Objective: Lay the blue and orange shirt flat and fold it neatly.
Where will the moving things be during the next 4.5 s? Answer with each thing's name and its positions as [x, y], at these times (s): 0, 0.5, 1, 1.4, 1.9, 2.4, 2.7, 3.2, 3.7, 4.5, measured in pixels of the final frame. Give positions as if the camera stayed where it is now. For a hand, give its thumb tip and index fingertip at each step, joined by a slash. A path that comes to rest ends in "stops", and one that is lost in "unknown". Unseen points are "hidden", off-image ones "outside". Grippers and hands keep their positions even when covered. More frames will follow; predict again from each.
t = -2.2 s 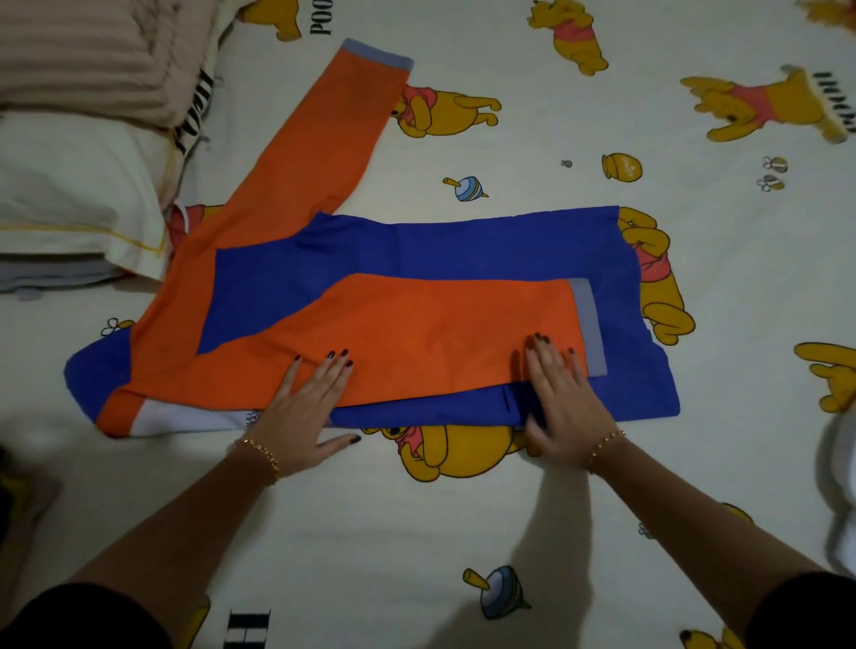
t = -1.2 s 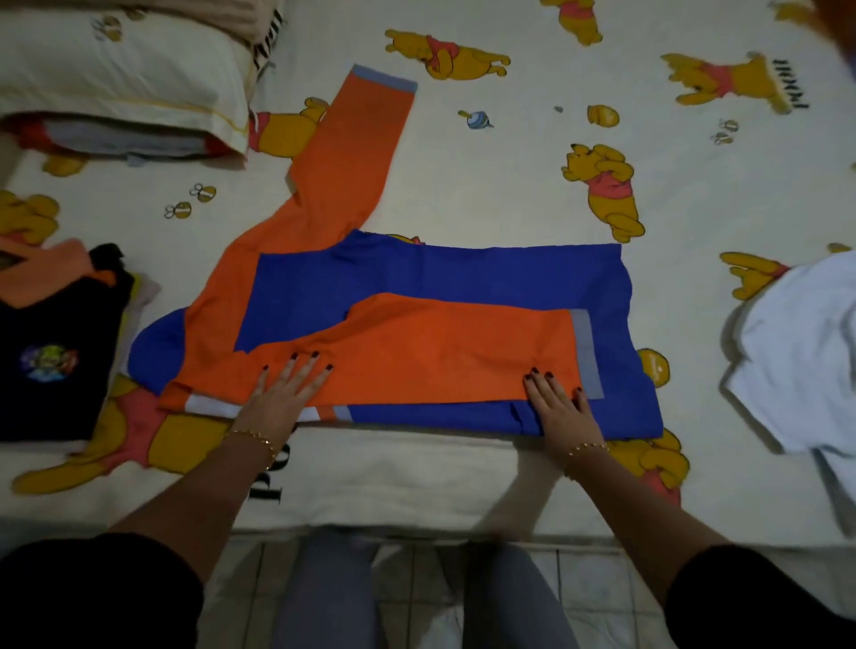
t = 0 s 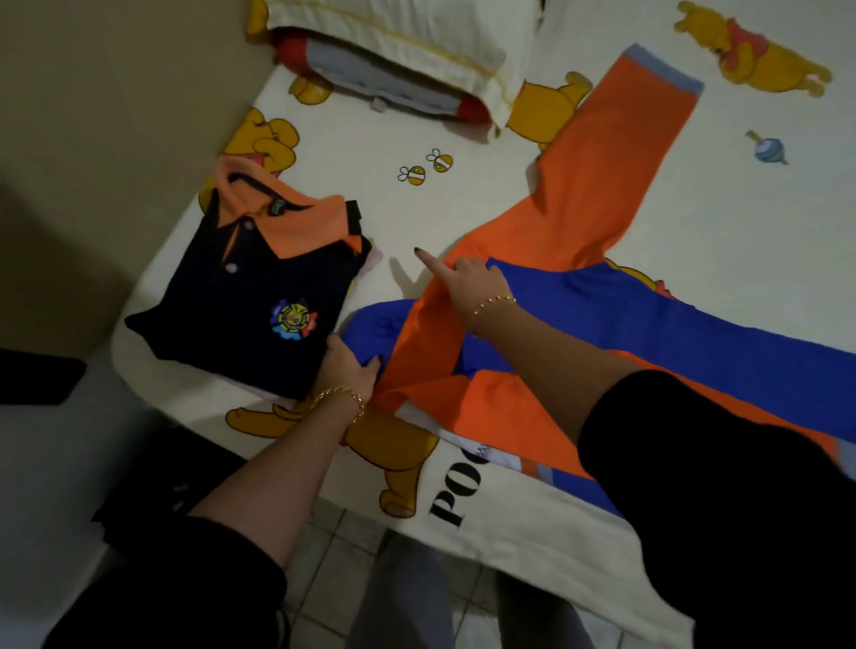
blue and orange shirt: [588, 328] [600, 330] [557, 371] [558, 382] [563, 394] [555, 406] [546, 408] [551, 416] [553, 394] [552, 391]
left hand: [375, 357]/[343, 341] [370, 353]/[346, 331] [547, 306]/[547, 291] [618, 343]/[651, 271] [606, 323]/[624, 300] [639, 438]/[603, 422] [670, 395]/[660, 372] [701, 400]/[683, 391] [736, 424]/[744, 392] [762, 432]/[747, 403]
right hand: [475, 300]/[426, 244] [476, 288]/[459, 264] [743, 347]/[727, 330] [788, 392]/[801, 337] [846, 394]/outside [805, 514]/[813, 494] [795, 436]/[786, 413] [839, 463]/[841, 455] outside outside

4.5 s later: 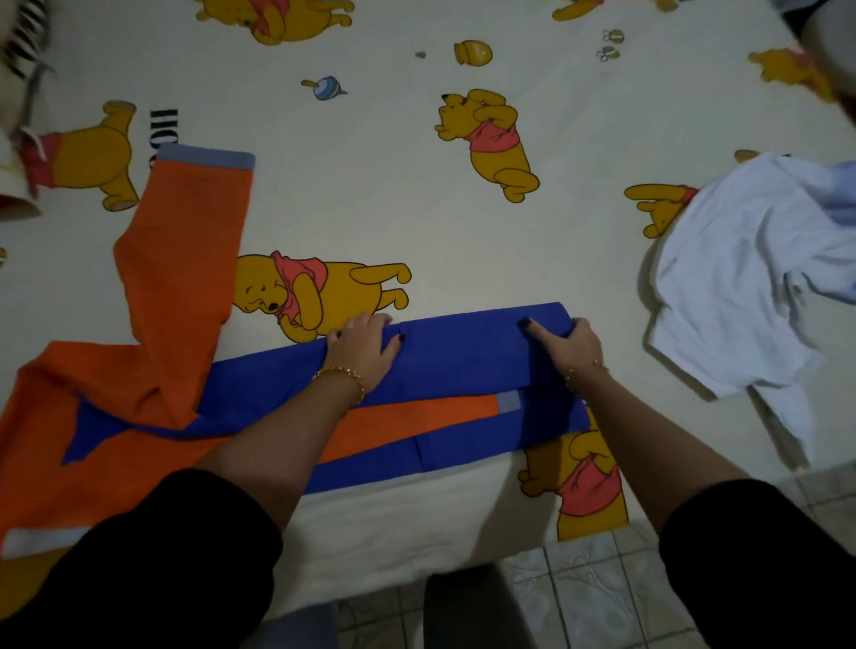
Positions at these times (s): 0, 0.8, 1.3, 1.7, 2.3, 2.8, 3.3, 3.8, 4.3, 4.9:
blue and orange shirt: [294, 395] [286, 413] [286, 413] [314, 420] [325, 421] [311, 409] [314, 405] [317, 403] [315, 408] [306, 409]
left hand: [399, 334]/[390, 314] [408, 383]/[409, 341] [293, 375]/[284, 338] [66, 335]/[60, 311] [40, 338]/[51, 321] [175, 344]/[176, 328] [172, 467]/[188, 444] [235, 394]/[230, 358] [224, 374]/[233, 369] [236, 367]/[241, 370]
right hand: [525, 320]/[558, 326] [492, 370]/[509, 329] [412, 351]/[441, 311] [212, 296]/[206, 266] [170, 297]/[158, 294] [285, 305]/[280, 291] [442, 402]/[437, 388] [416, 354]/[408, 325] [414, 329]/[413, 333] [434, 348]/[466, 356]

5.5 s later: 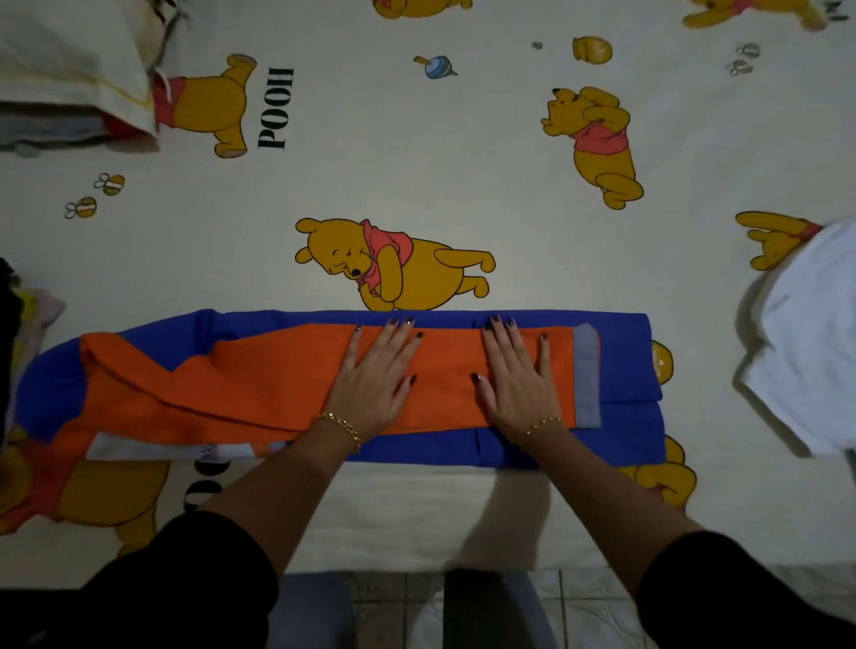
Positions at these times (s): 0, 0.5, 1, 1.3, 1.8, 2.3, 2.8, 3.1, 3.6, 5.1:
blue and orange shirt: [348, 385] [345, 386] [325, 391] [307, 386] [292, 385] [201, 390] [178, 380] [188, 387] [248, 200] [386, 373]
left hand: [407, 377]/[412, 336] [425, 383]/[421, 340] [425, 375]/[430, 389] [413, 356]/[418, 379] [381, 381]/[376, 380] [304, 316]/[332, 341] [86, 350]/[103, 357] [102, 367]/[106, 367] [159, 264]/[173, 261] [310, 422]/[319, 447]
right hand: [476, 373]/[489, 328] [573, 357]/[656, 352] [526, 359]/[540, 363] [468, 374]/[470, 345] [462, 347]/[487, 363] [369, 312]/[330, 346] [228, 347]/[304, 347] [228, 358]/[299, 348] [256, 150]/[262, 100] [445, 432]/[447, 442]

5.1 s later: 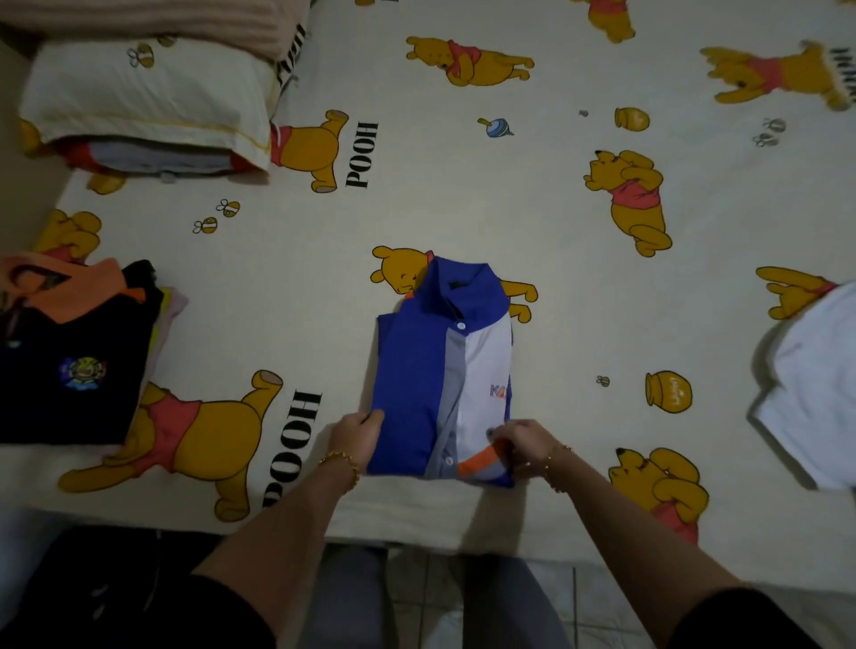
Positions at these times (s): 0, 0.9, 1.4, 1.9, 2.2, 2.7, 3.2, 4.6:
blue and orange shirt: [444, 377] [446, 378] [439, 370] [450, 374] [452, 387] [453, 403] [456, 403] [469, 415]
left hand: [380, 412]/[385, 433] [383, 324]/[376, 345] [376, 311]/[376, 318] [383, 405]/[392, 432] [400, 440]/[398, 457] [390, 493]/[388, 488] [431, 454]/[423, 459] [448, 461]/[441, 468]
right hand: [489, 431]/[490, 440] [523, 334]/[511, 358] [508, 306]/[505, 317] [517, 403]/[527, 431] [521, 433]/[516, 454] [528, 480]/[535, 478] [461, 491]/[469, 507] [504, 503]/[513, 503]

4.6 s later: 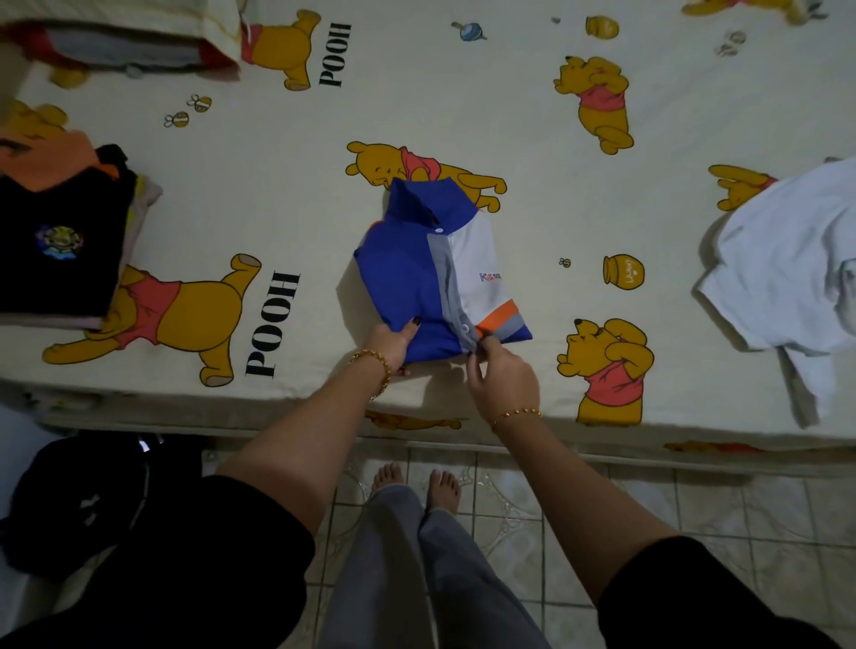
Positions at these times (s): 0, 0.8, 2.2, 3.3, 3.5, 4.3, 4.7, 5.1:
blue and orange shirt: [439, 274] [429, 286] [428, 290] [430, 317] [428, 317] [428, 303] [423, 274] [426, 214]
left hand: [419, 316]/[413, 330] [412, 331]/[404, 352] [410, 358]/[395, 368] [364, 285]/[349, 280] [366, 266]/[361, 281] [366, 238]/[361, 242] [378, 198]/[372, 218] [380, 197]/[372, 207]
right hand: [470, 350]/[478, 354] [451, 340]/[468, 354] [471, 363]/[473, 380] [493, 311]/[498, 314] [479, 280]/[482, 301] [477, 236]/[483, 246] [482, 208]/[482, 233] [483, 221]/[492, 229]

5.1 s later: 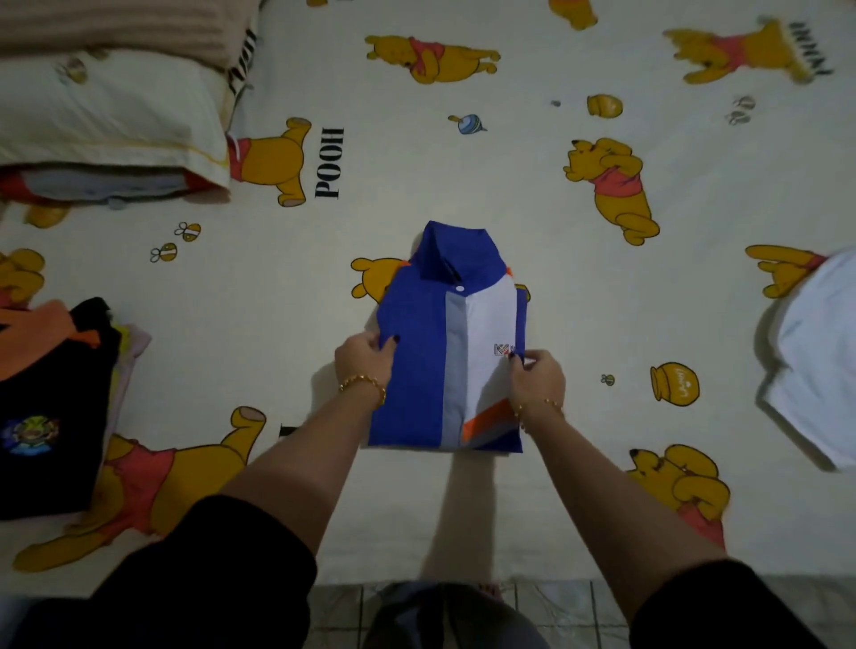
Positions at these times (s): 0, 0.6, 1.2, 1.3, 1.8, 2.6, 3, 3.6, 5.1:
blue and orange shirt: [448, 345] [462, 359] [467, 370] [465, 374] [468, 396] [465, 392] stops
left hand: [395, 335]/[385, 342] [399, 394]/[399, 406] [406, 469]/[404, 470] [398, 473]/[399, 475] [401, 475]/[404, 489] [435, 371]/[425, 332] [439, 276]/[447, 269] [435, 287]/[431, 272] [431, 299]/[436, 296]
right hand: [514, 351]/[523, 354] [530, 404]/[528, 422] [539, 454]/[542, 471] [533, 469]/[539, 490] [536, 479]/[542, 499] [496, 369]/[521, 335] [504, 283]/[491, 277] [476, 281]/[486, 288] [531, 311]/[529, 314]

